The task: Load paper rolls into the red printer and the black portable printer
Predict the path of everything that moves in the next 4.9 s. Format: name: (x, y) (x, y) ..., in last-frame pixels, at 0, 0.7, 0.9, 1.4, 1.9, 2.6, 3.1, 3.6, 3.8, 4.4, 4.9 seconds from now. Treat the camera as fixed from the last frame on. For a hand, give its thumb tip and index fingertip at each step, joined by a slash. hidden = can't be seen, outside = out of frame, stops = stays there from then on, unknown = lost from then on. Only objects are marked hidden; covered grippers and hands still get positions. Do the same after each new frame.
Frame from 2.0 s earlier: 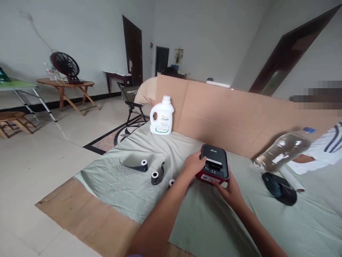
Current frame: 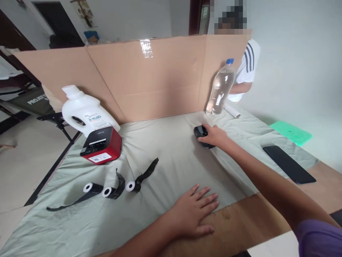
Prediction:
black portable printer: (205, 136) (179, 153) (179, 153) (180, 152) stops
left hand: (217, 234)/(221, 203) (216, 238)/(221, 206) (215, 230)/(220, 211) (167, 149)/(167, 143) (172, 152)/(169, 144) (179, 155)/(171, 144) (177, 154)/(171, 144) (172, 154)/(172, 148) (165, 151)/(169, 148) (168, 141)/(170, 134) (178, 145)/(179, 145)
right hand: (198, 138)/(204, 125) (173, 145)/(178, 138) (182, 136)/(178, 136) (183, 138)/(178, 139) (184, 136)/(178, 138) (184, 135)/(183, 130) stops

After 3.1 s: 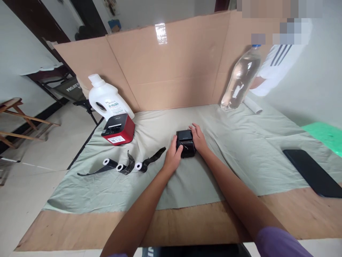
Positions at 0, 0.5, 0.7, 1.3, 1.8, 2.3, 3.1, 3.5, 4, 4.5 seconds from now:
black paper roll with white core: (141, 166) (141, 166) (141, 166) (141, 166) (141, 166) (141, 166) (141, 166) (139, 167) (162, 141) (184, 129)
black paper roll with white core: hidden hidden hidden hidden hidden (179, 125) (122, 151) (119, 150) stops
left hand: (182, 145)/(178, 135) (178, 144)/(179, 139) (172, 141)/(175, 138) (175, 131)/(178, 125) (185, 136)/(186, 136) (178, 131)/(176, 128) (126, 152)/(123, 150) (145, 168)/(140, 173) (166, 143)/(167, 139) (186, 133)/(186, 126)

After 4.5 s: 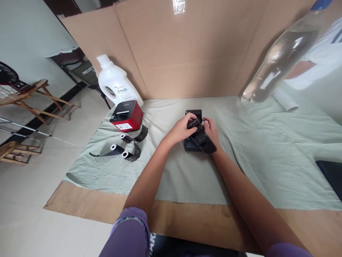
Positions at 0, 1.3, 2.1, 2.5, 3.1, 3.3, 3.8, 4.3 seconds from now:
black paper roll with white core: (193, 124) (196, 130) (195, 129) (194, 133) hidden hidden hidden hidden
left hand: (195, 129)/(197, 120) (192, 130)/(195, 128) (188, 127)/(194, 127) (188, 144)/(193, 140) (188, 140)/(186, 127) (188, 139)/(187, 128) stops

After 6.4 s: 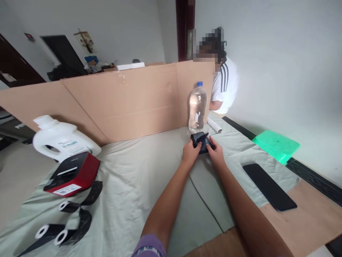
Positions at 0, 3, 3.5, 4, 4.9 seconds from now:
red printer with black lid: (73, 175) (147, 176) (155, 178) stops
black portable printer: (201, 143) (209, 142) stops
left hand: (200, 142)/(196, 142) (124, 190)/(128, 166) (138, 192)/(137, 171) stops

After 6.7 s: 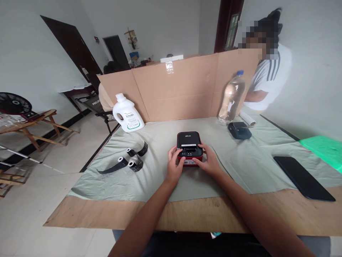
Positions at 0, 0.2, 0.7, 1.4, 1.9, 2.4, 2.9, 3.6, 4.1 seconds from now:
left hand: (183, 156)/(182, 150) (184, 158)/(183, 151) (182, 157)/(179, 151) (181, 152)/(174, 152) (181, 153)/(174, 152) (182, 154)/(175, 154) (179, 156)/(178, 152) (182, 153)/(175, 153) (177, 152)/(176, 160)

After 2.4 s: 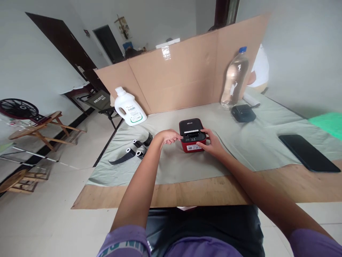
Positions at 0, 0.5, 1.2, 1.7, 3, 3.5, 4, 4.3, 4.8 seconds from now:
black paper roll with white core: (137, 143) (137, 143) (137, 143) (137, 143) (137, 143) (137, 143) (135, 139) (153, 115) (192, 128)
small black paper roll: hidden hidden hidden hidden (170, 121) (155, 143) stops
left hand: (186, 140)/(179, 140) (183, 142)/(181, 139) (186, 139)/(179, 140) (180, 139)/(181, 146) (180, 139)/(181, 147) unknown
right hand: (197, 144)/(200, 132) (196, 143)/(200, 132) (197, 143)/(200, 131) (199, 140)/(200, 127) (173, 129)/(170, 122) (160, 144)/(156, 141) (134, 140)/(132, 138) (152, 119)/(157, 115) (196, 129)/(192, 129)

